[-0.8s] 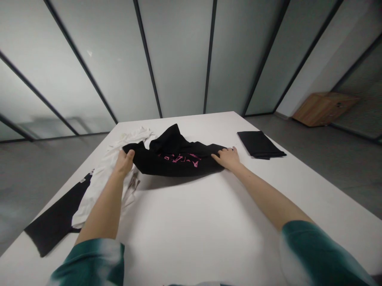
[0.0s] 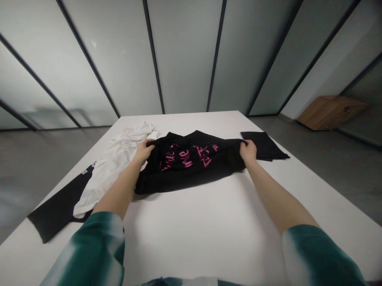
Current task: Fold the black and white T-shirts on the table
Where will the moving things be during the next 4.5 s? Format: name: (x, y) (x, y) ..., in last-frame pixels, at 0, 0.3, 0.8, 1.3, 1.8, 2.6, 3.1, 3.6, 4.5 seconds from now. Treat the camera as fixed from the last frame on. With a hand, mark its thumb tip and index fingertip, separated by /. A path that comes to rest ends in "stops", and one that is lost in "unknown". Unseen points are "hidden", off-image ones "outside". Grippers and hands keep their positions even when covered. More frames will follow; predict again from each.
black T-shirt with pink print: (190, 160) (195, 164) (199, 170) (199, 169) (198, 135) (170, 166) (149, 160) (132, 156) (136, 153)
left hand: (156, 146)/(156, 141) (161, 156)/(155, 158) (174, 172)/(183, 175) (173, 172)/(178, 163) (164, 119)/(158, 118) (128, 144)/(133, 146) unknown
right hand: (242, 144)/(241, 142) (248, 146)/(254, 138) (199, 155)/(188, 143) (198, 150)/(195, 149) (212, 114)/(217, 110) (225, 148)/(223, 153) (231, 157)/(229, 160) stops

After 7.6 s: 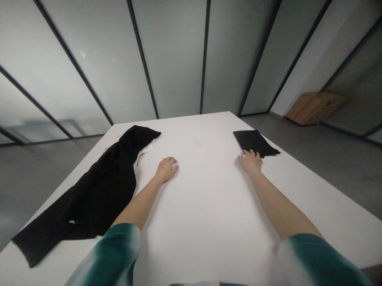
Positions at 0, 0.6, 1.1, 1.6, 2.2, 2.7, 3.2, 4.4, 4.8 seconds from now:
black T-shirt with white logo: (255, 143) (198, 155) (186, 156) (189, 159) (194, 161) (193, 169) (197, 162) (194, 156) (159, 147)
left hand: (176, 166)/(177, 162) (181, 167)/(178, 157) (185, 170)/(180, 161) (175, 157)/(181, 160) (175, 155)/(177, 159) (171, 159)/(170, 160) (180, 169)/(178, 164) (192, 161)/(190, 157) unknown
right hand: (240, 156)/(244, 150) (211, 165)/(205, 163) (211, 167)/(208, 169) (205, 160)/(203, 161) (212, 153)/(209, 159) (220, 156)/(218, 155) (211, 162)/(210, 160) (191, 157)/(185, 160) (239, 148)/(236, 152)

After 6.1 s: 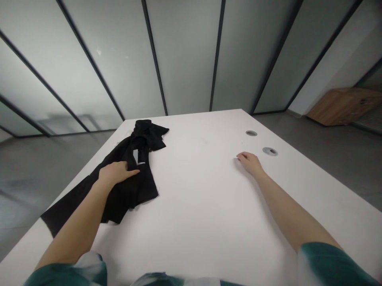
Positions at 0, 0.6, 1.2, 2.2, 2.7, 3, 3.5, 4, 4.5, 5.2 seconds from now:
black T-shirt with white logo: (138, 160) (136, 162) (127, 164) stops
left hand: (138, 170)/(127, 172) (129, 165)/(123, 155) (121, 162)/(114, 148) (188, 163)/(183, 154) (192, 167)/(184, 155) unknown
right hand: (239, 156)/(236, 159) (238, 156)/(236, 159) (238, 156)/(235, 159) (218, 161)/(219, 149) (211, 166)/(216, 154) unknown

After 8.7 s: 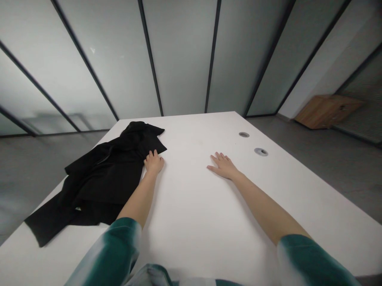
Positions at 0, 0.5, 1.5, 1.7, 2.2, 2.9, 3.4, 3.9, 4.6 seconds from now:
black T-shirt with white logo: (119, 163) (143, 151) (164, 162) (165, 162) (170, 163) (209, 163) (196, 152) (201, 143) (198, 144)
left hand: (160, 158)/(155, 149) (187, 167)/(190, 165) (195, 173)/(189, 153) (192, 175)/(198, 162) (180, 153)/(189, 156) unknown

